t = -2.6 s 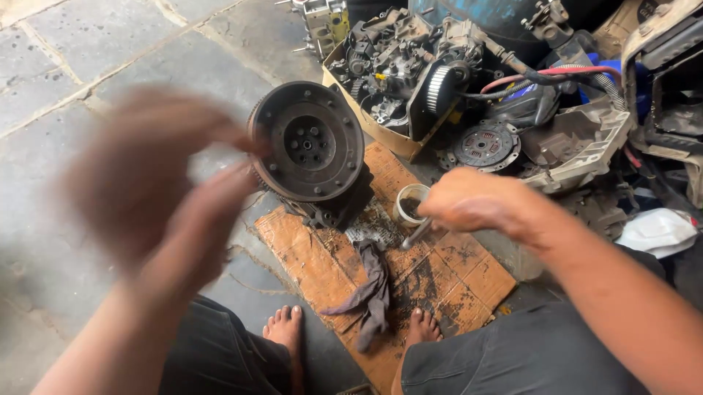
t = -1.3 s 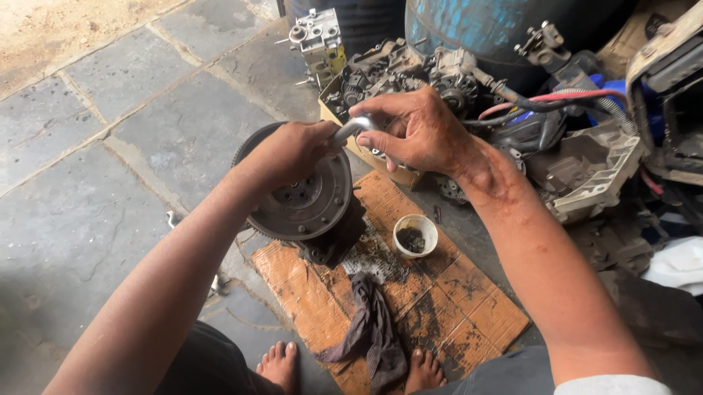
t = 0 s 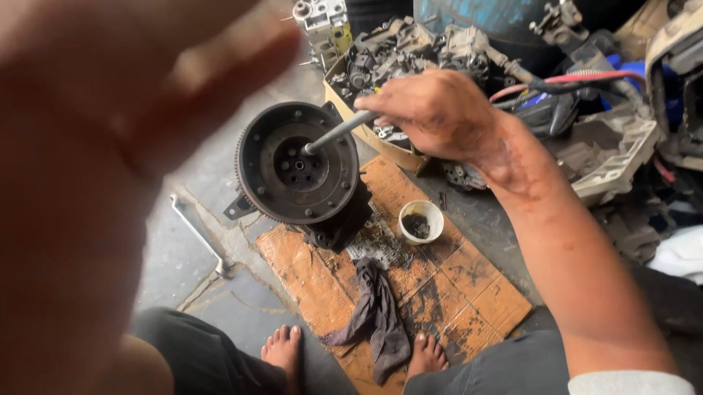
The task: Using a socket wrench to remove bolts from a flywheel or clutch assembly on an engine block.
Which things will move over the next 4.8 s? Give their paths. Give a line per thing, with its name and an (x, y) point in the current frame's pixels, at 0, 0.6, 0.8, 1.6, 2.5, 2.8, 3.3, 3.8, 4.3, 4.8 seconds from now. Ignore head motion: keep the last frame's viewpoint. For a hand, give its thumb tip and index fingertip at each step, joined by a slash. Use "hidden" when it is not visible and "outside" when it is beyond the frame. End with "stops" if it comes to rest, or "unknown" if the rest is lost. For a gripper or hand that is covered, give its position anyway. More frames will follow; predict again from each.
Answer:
L-shaped chrome socket wrench: (349, 125) (331, 131) (336, 127) (353, 114) (366, 100) (371, 103) (376, 103) (354, 124) (379, 90) (385, 99)
left hand: (225, 185)/(248, 169) (396, 351)/(389, 301) (207, 291)/(356, 194) (349, 130)/(346, 106) (360, 118)/(359, 97) (363, 123)/(359, 100) (364, 118)/(367, 96) (372, 127)/(365, 113) (373, 121)/(370, 116) (370, 118)/(366, 112)
right hand: (377, 111)/(358, 106) (380, 130)/(353, 114) (400, 132)/(374, 113) (378, 141)/(366, 101) (392, 160)/(374, 136) (430, 86)/(417, 96) (399, 142)/(376, 155) (345, 137)/(347, 115) (411, 112)/(391, 105) (407, 121)/(401, 88)

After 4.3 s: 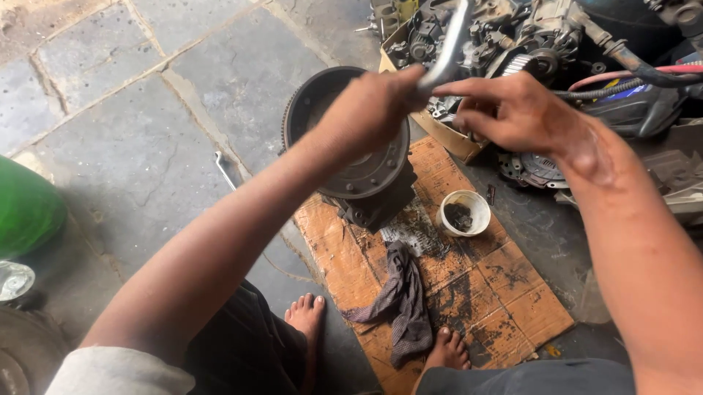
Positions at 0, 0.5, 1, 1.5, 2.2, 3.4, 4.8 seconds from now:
L-shaped chrome socket wrench: (437, 72) (443, 83) (454, 99) (466, 115) (454, 73) (451, 60) (464, 65)
left hand: (424, 106)/(422, 101) (421, 103)/(417, 96) (441, 116)/(434, 105) (442, 127)/(435, 115) (427, 90)/(429, 70) (440, 82)/(443, 61) (457, 87)/(459, 61)
right hand: (468, 102)/(447, 91) (465, 111)/(466, 72) (416, 90)/(417, 70) (484, 100)/(496, 62) (462, 117)/(499, 123) (484, 89)/(473, 74) (525, 39)/(497, 49)

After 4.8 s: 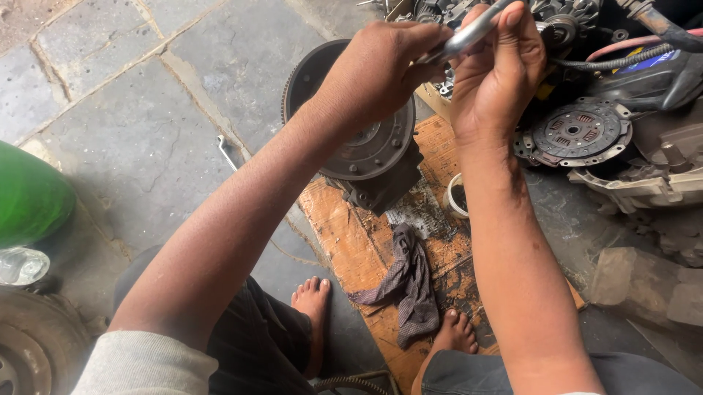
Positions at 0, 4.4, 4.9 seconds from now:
L-shaped chrome socket wrench: (455, 45) (402, 37) (399, 37)
right hand: (520, 12)/(491, 24) (456, 33)/(425, 34) (424, 80)/(408, 31)

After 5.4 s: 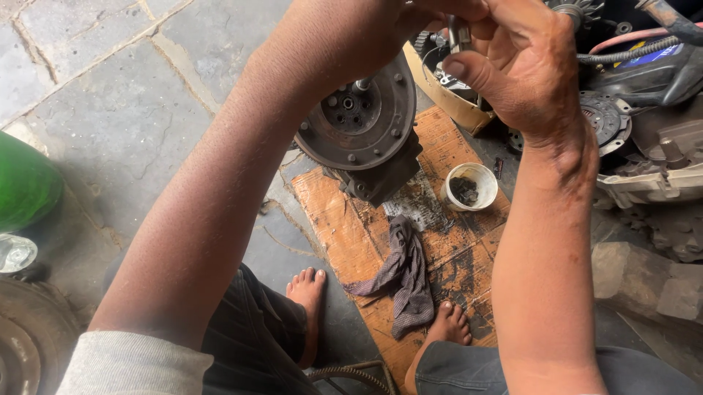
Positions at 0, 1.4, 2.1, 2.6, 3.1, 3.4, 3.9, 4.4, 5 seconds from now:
L-shaped chrome socket wrench: (455, 31) (475, 15) (461, 6) (462, 12) (465, 29) (460, 32) (447, 43) (454, 15) (433, 40)
left hand: (445, 26)/(458, 6) (461, 38)/(461, 10) (461, 30)/(452, 13) (457, 39)/(450, 17) (465, 49)/(467, 22) (454, 55)/(451, 28) (448, 63)/(439, 39) (450, 69)/(449, 34) (450, 73)/(438, 48)
right hand: (451, 72)/outside (519, 37)/(503, 12) (509, 3)/(501, 11) (522, 23)/(517, 23) (477, 21)/(479, 15) (470, 20)/(473, 7) (461, 31)/(478, 3) (450, 45)/(467, 2) (465, 21)/(445, 17)

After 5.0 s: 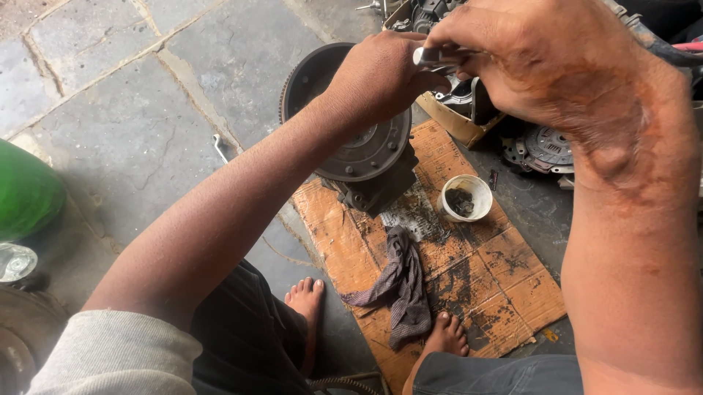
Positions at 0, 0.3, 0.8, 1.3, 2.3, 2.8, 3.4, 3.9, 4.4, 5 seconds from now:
L-shaped chrome socket wrench: (434, 56) (432, 88) (443, 61) (442, 69) (453, 68) (453, 65) (452, 57) (454, 58) stops
left hand: (448, 87)/(437, 64) (435, 69)/(431, 62) (439, 80)/(436, 51) (438, 85)/(433, 57) (437, 91)/(431, 60) (436, 91)/(430, 60) (434, 87)/(429, 58) (442, 88)/(442, 53) (445, 78)/(452, 54) (444, 81)/(453, 49)
right hand: (463, 40)/(446, 36) (450, 57)/(446, 74) (472, 84)/(442, 79) (432, 112)/(448, 68) (472, 130)/(429, 63) (478, 111)/(430, 57) (488, 89)/(483, 62) (500, 73)/(475, 44) (492, 62)/(479, 45) (491, 52)/(489, 24)

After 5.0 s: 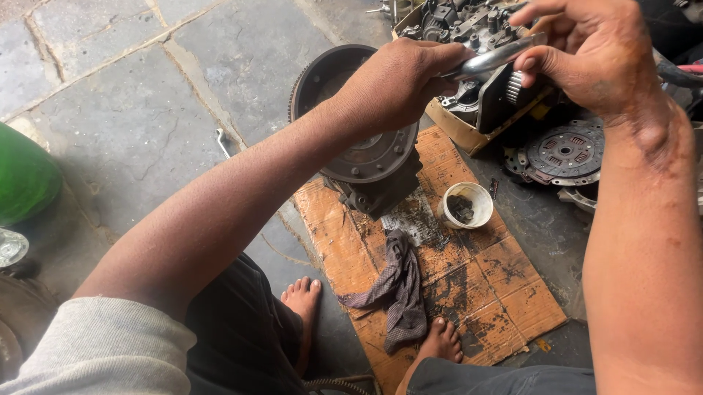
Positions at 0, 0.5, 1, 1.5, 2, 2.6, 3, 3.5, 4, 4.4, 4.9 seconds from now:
L-shaped chrome socket wrench: (475, 66) (481, 68) (480, 49) (439, 73) (448, 78) (451, 76) (452, 73) (460, 65) (464, 65) (467, 75) (470, 75)
left hand: (460, 85)/(472, 54) (463, 89)/(475, 60) (463, 98)/(467, 70) (452, 90)/(441, 78) (449, 87)/(452, 68) (452, 96)/(454, 63) (451, 94)/(451, 60) (453, 91)/(453, 59) (450, 93)/(449, 62) (449, 95)/(452, 68) (447, 96)/(450, 71)
right hand: (511, 59)/(511, 31) (512, 17)/(514, 33) (454, 62)/(494, 28) (446, 93)/(439, 55) (450, 143)/(442, 99) (457, 147)/(463, 109) (479, 146)/(465, 110) (482, 151)/(461, 82) (498, 141)/(461, 77) (505, 145)/(482, 73) (525, 118)/(494, 66)

